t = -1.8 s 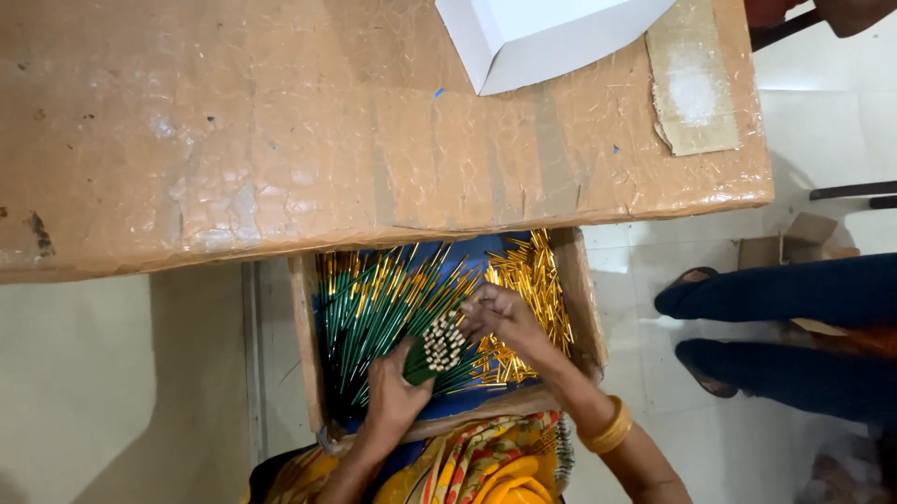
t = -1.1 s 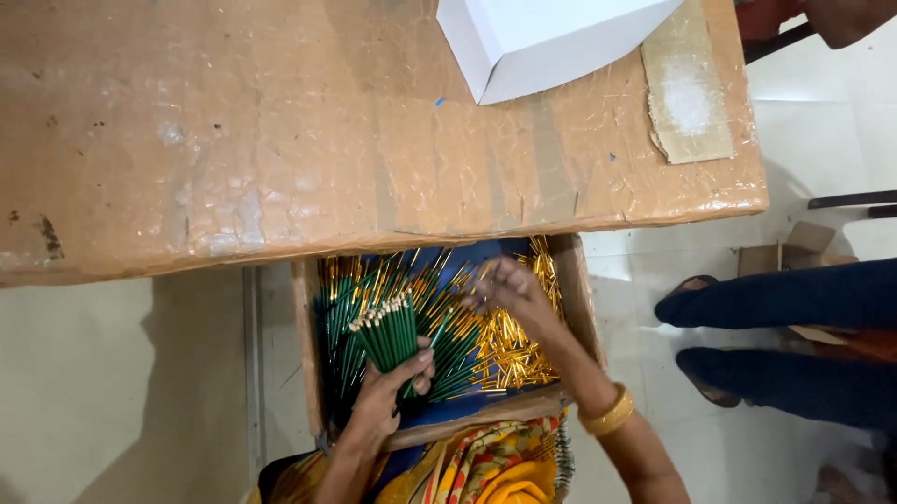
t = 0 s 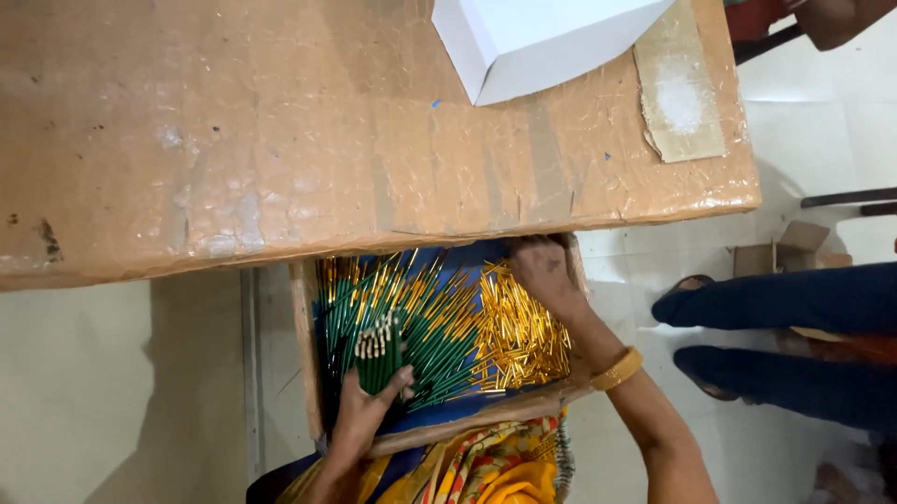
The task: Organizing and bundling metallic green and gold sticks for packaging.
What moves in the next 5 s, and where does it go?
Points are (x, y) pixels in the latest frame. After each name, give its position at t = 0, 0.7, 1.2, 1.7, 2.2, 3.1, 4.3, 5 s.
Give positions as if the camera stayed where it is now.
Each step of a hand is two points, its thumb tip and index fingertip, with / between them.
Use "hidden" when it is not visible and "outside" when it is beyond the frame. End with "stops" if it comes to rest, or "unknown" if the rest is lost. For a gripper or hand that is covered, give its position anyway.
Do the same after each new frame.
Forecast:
bundle of green sticks: (376, 353) (397, 335) (403, 362) (395, 339) (390, 330) (400, 367) (423, 380) (402, 329)
left hand: (407, 368)/(405, 362) (432, 355)/(434, 350) (415, 372)/(406, 358) (420, 359)/(415, 359) (426, 350)/(426, 342) (419, 378)/(394, 365) (424, 388)/(417, 362) (436, 347)/(438, 340)
right hand: (515, 260)/(519, 261) (483, 296)/(483, 293) (491, 277)/(489, 275) (497, 259)/(500, 252) (486, 274)/(484, 272) (498, 270)/(500, 273) (476, 305)/(477, 305) (487, 283)/(483, 283)

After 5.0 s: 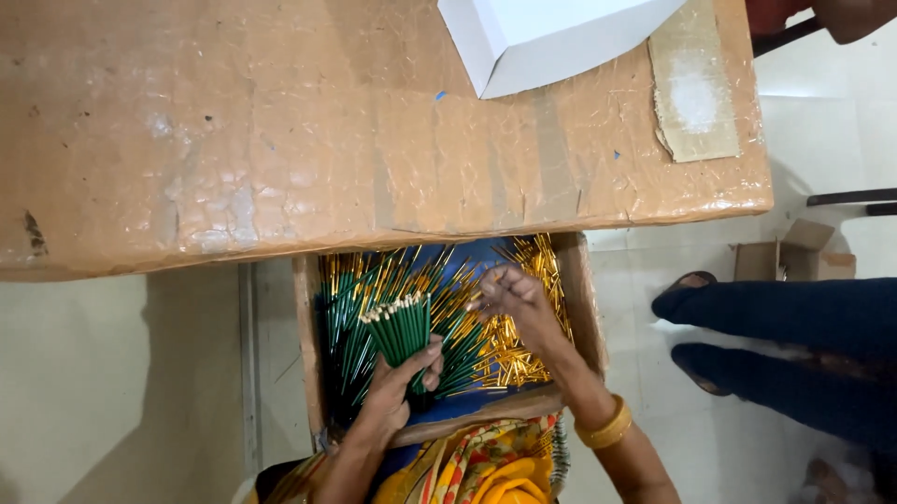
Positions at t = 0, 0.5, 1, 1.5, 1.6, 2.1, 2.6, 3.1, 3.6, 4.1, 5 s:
bundle of green sticks: (401, 330) (435, 366) (387, 353) (403, 339) (409, 348) (406, 370) (399, 338) (407, 341) (416, 357) (397, 354) (424, 373)
small gold tube: hidden hidden hidden hidden hidden hidden (485, 284) (487, 312) hidden hidden hidden
left hand: (435, 350)/(437, 341) (439, 369)/(437, 353) (416, 370)/(402, 350) (442, 357)/(441, 349) (445, 359)/(442, 350) (422, 382)/(408, 363) (432, 356)/(434, 347) (441, 362)/(444, 355) (426, 372)/(409, 350) (415, 365)/(402, 356) (425, 381)/(424, 362)
right hand: (488, 284)/(483, 284) (474, 305)/(474, 309) (503, 264)/(500, 257) (481, 302)/(480, 304) (479, 308)/(479, 312) (496, 272)/(494, 263) (488, 284)/(486, 280) (487, 305)/(488, 308) (486, 287)/(467, 277) (495, 268)/(485, 251) (467, 313)/(467, 320)

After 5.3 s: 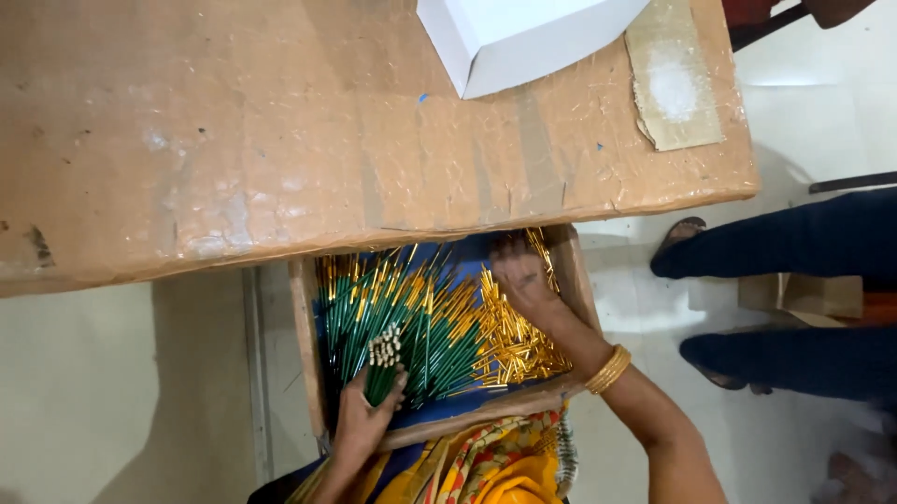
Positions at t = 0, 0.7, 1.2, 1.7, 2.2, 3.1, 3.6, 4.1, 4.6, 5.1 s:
bundle of green sticks: (381, 364) (394, 333) (407, 351) (387, 367) (393, 333) (401, 366) (383, 339) (420, 366) (374, 353) (401, 334)
left hand: (404, 379)/(398, 369) (427, 352)/(430, 340) (436, 360)/(435, 348) (405, 380)/(395, 367) (425, 352)/(429, 339) (409, 379)/(402, 359) (419, 354)/(423, 345) (419, 373)/(418, 354) (404, 365)/(395, 350) (440, 350)/(442, 342)
right hand: (506, 271)/(502, 262) (476, 286)/(473, 285) (474, 299)/(474, 305) (500, 261)/(507, 260) (493, 265)/(494, 263) (485, 268)/(491, 276) (470, 279)/(467, 280) (458, 303)/(458, 311) (508, 240)/(508, 230) (477, 296)/(477, 300)

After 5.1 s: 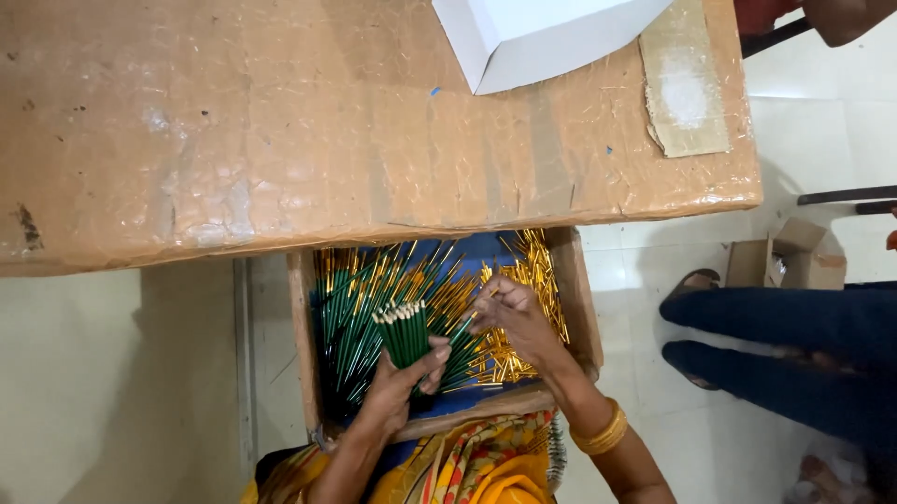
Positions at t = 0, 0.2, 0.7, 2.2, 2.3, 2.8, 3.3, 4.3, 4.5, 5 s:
bundle of green sticks: (405, 335) (432, 357) (375, 357) (388, 335) (391, 337) (392, 333) (394, 328) (374, 356) (380, 344) (398, 325)
left hand: (444, 352)/(446, 344) (440, 362)/(440, 344) (399, 368)/(400, 355) (423, 354)/(419, 332) (424, 351)/(422, 327) (424, 344)/(423, 327) (428, 345)/(432, 331) (396, 369)/(397, 357) (404, 359)/(406, 341) (431, 343)/(437, 331)
right hand: (482, 299)/(481, 303) (469, 305)/(467, 312) (497, 258)/(504, 259) (522, 249)/(520, 231) (525, 247)/(522, 231) (516, 259)/(515, 261) (495, 261)/(494, 255) (512, 252)/(506, 237) (505, 255)/(501, 244) (485, 277)/(482, 282)

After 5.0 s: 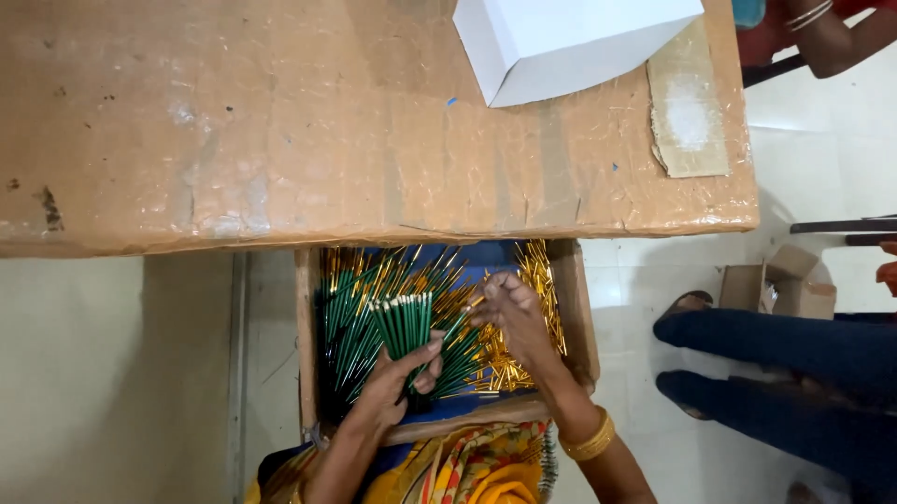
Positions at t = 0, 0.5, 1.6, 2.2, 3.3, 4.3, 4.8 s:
bundle of green sticks: (404, 326) (445, 363) (391, 336) (426, 364) (404, 340) (388, 333) (413, 327)
left hand: (436, 346)/(441, 335) (433, 374)/(446, 344) (426, 351)/(426, 342) (414, 376)/(413, 351) (440, 361)/(445, 351) (421, 350)/(423, 343) (446, 345)/(449, 344)
right hand: (491, 284)/(487, 289) (477, 302)/(476, 306) (487, 290)/(481, 289) (481, 298)/(478, 299) (480, 308)/(483, 311) (518, 260)/(511, 244) (488, 298)/(487, 302)

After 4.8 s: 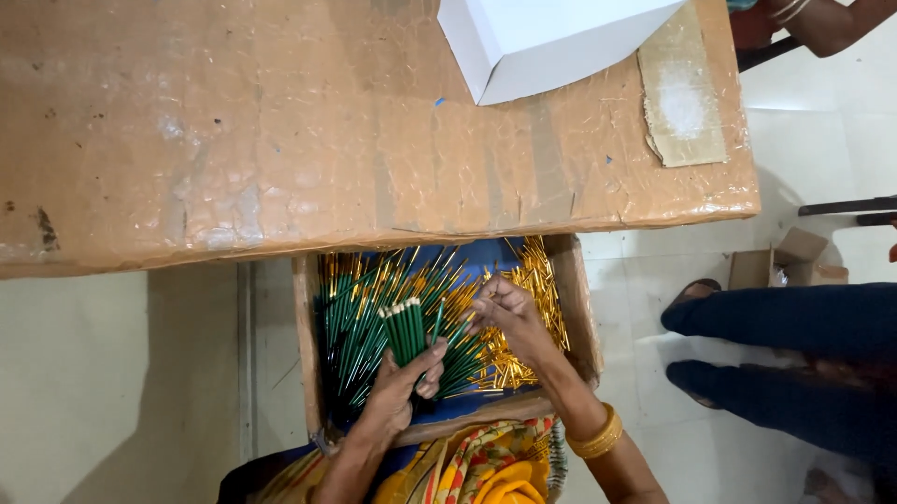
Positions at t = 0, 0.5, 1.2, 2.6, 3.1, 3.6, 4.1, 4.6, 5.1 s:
bundle of green sticks: (405, 332) (386, 361) (391, 350) (395, 350) (364, 368) (395, 343) (388, 338) (401, 350) (371, 362)
small gold tube: hidden hidden hidden hidden hidden hidden (500, 258) (471, 309) hidden
left hand: (440, 349)/(443, 346) (396, 373)/(385, 352) (428, 364)/(430, 356) (427, 363)/(429, 358) (379, 384)/(380, 374) (415, 358)/(419, 343) (419, 358)/(421, 342) (436, 362)/(437, 351) (391, 377)/(394, 366)
right hand: (479, 299)/(479, 302) (497, 257)/(501, 254) (456, 319)/(454, 325) (461, 312)/(460, 318) (518, 257)/(519, 243) (509, 259)/(503, 248) (497, 263)/(496, 254) (467, 307)/(468, 311) (503, 272)/(500, 270)

